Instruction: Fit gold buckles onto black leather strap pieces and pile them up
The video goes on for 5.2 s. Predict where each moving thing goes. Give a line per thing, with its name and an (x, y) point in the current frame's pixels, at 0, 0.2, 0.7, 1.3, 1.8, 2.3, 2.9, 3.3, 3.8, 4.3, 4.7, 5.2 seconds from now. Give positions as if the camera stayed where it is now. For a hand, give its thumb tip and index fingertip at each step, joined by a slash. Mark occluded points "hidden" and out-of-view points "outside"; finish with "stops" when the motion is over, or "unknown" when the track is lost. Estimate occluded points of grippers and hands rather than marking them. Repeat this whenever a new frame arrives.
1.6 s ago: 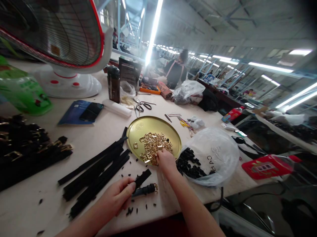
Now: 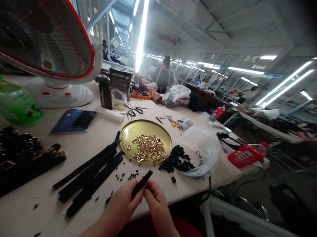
black leather strap: (141, 184) (142, 182) (137, 179) (136, 186) (143, 188) (145, 198) (142, 208) (142, 209) (148, 205) (146, 197) (142, 193) (139, 202)
gold buckle: (146, 186) (146, 186) (143, 188) (142, 193) (152, 189) (142, 199) (141, 217) (139, 210) (144, 209) (144, 197) (138, 195) hidden
left hand: (144, 189)/(143, 193) (146, 187)/(145, 189) (143, 186)/(141, 191) (139, 195)/(136, 199) (142, 195)/(139, 205) (144, 204)/(142, 209) (144, 216)/(138, 221) (141, 216)/(137, 221) (144, 218)/(141, 226) (146, 202)/(146, 198) (145, 196)/(141, 204) (142, 206)/(138, 212)
right hand: (144, 189)/(141, 179) (147, 183)/(143, 178) (144, 193)/(142, 186) (140, 207)/(143, 206) (153, 191)/(155, 188) (144, 201)/(145, 196) (147, 203)/(145, 213) (143, 207)/(144, 211) (147, 206)/(148, 207) (154, 195)/(150, 192) (170, 171)/(171, 170) (167, 168)/(168, 166)

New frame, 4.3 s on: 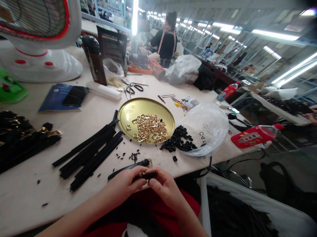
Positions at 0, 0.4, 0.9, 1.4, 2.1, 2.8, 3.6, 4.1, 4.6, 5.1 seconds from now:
black leather strap: (146, 176) (142, 173) (139, 181) (137, 173) (130, 167) (138, 158) (150, 159) (144, 157) (131, 153) (133, 161)
gold buckle: (144, 176) (137, 174) hidden hidden hidden hidden hidden hidden hidden hidden
small black keeper loop: hidden hidden hidden hidden hidden hidden (165, 144) (154, 149) (139, 148) (138, 159)
left hand: (146, 180)/(146, 176) (144, 176)/(141, 182) (141, 185)/(138, 189) (138, 179)/(136, 183) (128, 168)/(127, 176) (140, 160)/(135, 166) (154, 160)/(149, 167) (149, 156)/(143, 163) (132, 155)/(129, 162) (133, 163)/(134, 169)
right hand: (154, 174)/(149, 171) (171, 151)/(171, 150) (167, 148)/(169, 146) (164, 152)/(163, 148) (162, 154)/(162, 152) (176, 154)/(175, 149) (164, 145)/(166, 148) (157, 152)/(156, 146) (142, 148)/(143, 143) (143, 156)/(140, 152)

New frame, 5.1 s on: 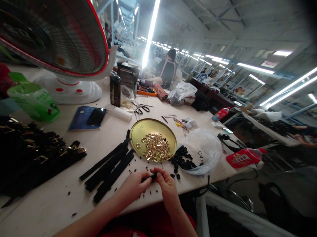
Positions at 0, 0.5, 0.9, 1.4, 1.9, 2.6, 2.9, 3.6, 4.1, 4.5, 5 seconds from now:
black leather strap: (150, 178) (153, 184) (155, 185) (149, 195) (148, 206) (148, 199) (149, 186) (140, 184) (143, 182) stops
gold buckle: hidden (152, 185) (149, 182) (155, 198) (154, 205) (158, 200) (154, 184) (155, 179) stops
black leather strap: hidden hidden hidden hidden hidden hidden hidden (121, 158) (133, 162) (152, 188) (143, 203)
small black keeper loop: (154, 176) (157, 183) (154, 184) (154, 198) (152, 207) (153, 199) (152, 186) (151, 181) hidden hidden hidden
left hand: (151, 180)/(151, 184) (154, 189)/(156, 186) (153, 187)/(149, 183) (154, 198)/(150, 198) (150, 215)/(152, 205) (148, 205)/(151, 202) (149, 190)/(150, 190) (125, 163)/(123, 161) (134, 161)/(131, 160) (146, 194)/(145, 188) (159, 190)/(161, 191)
right hand: (158, 174)/(155, 170) (161, 182)/(160, 184) (166, 183)/(159, 190) (157, 196)/(157, 198) (156, 205)/(156, 202) (154, 200)/(154, 197) (156, 183)/(155, 184) (157, 179)/(156, 174) (154, 203)/(155, 188) (177, 190)/(172, 188) (180, 177)/(179, 173)

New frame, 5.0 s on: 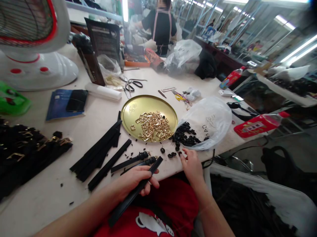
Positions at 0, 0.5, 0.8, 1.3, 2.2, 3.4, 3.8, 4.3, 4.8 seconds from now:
black leather strap: (137, 190) (135, 190) (136, 201) (153, 181) (141, 153) (147, 167) (148, 167) (152, 175) (152, 178)
gold buckle: hidden hidden hidden hidden (156, 135) (155, 176) (154, 174) (152, 174) (151, 181)
small black keeper loop: (180, 153) (178, 157) (170, 167) (166, 172) hidden hidden hidden hidden hidden
left hand: (154, 174)/(158, 174) (151, 174)/(156, 173) (154, 180)/(159, 181) (155, 184)/(155, 194) (142, 153)/(138, 163) (152, 173)/(148, 177) (151, 173)/(148, 181) (150, 181)/(150, 185) (153, 183)/(150, 187)
right hand: (179, 155)/(178, 151) (178, 158)/(177, 153) (173, 167)/(173, 164) (167, 175)/(166, 168) (158, 136)/(157, 137) (154, 179)/(153, 170) (153, 177)/(154, 172) (154, 177)/(154, 172) (157, 174)/(155, 178)

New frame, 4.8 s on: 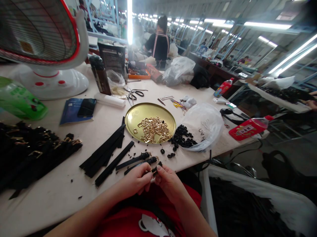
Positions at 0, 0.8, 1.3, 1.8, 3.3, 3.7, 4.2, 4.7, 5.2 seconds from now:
small black keeper loop: (174, 149) (174, 149) (174, 149) (174, 149) (165, 162) (163, 166) (159, 166) (155, 167) (159, 171)
left hand: (155, 174)/(152, 178) (154, 176)/(152, 182) (155, 176)/(152, 183) (157, 175)/(152, 181) (158, 170)/(154, 175) (159, 170)/(156, 176) (158, 168)/(158, 174) (151, 171)/(155, 162) (152, 175)/(150, 174)
right hand: (158, 167)/(156, 171) (159, 169)/(158, 174) (158, 172)/(157, 174) (158, 174)/(159, 176) (167, 165)/(167, 166) (166, 166)/(166, 168) (161, 166)/(157, 165) (156, 169)/(153, 165) (160, 171)/(160, 171)

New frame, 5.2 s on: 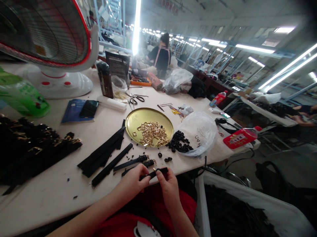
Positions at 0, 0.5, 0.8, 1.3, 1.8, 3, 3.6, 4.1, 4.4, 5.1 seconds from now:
black leather strap: (155, 173) (151, 178) (147, 177) (147, 184) (149, 188) (136, 169) (136, 169) hidden hidden hidden
gold buckle: (155, 170) (154, 175) (156, 173) (162, 181) (160, 188) (150, 161) (154, 164) hidden hidden hidden
black leather strap: hidden hidden hidden hidden (115, 163) (122, 151) (124, 155) (138, 183) (138, 173) (140, 167)
small black keeper loop: (157, 172) (154, 178) (152, 175) (157, 182) (155, 187) hidden hidden hidden hidden hidden
small black keeper loop: (166, 160) (166, 160) (166, 160) (166, 160) (166, 160) hidden (167, 160) (162, 165) (158, 169) (167, 178)
left hand: (150, 176)/(148, 175) (152, 175)/(150, 179) (150, 176)/(151, 178) (148, 190)/(153, 179) (147, 192)/(152, 193) (125, 152)/(123, 151) (133, 151)/(135, 153) (151, 166)/(158, 170) (145, 156)/(149, 157) (139, 172)/(144, 164)
right hand: (157, 172)/(157, 173) (156, 177)/(155, 175) (155, 177)/(158, 180) (155, 180)/(156, 178) (154, 187)/(153, 184) (154, 158)/(155, 154) (172, 160)/(170, 157) (164, 166)/(162, 162) (159, 167)/(159, 166) (167, 174)/(166, 175)

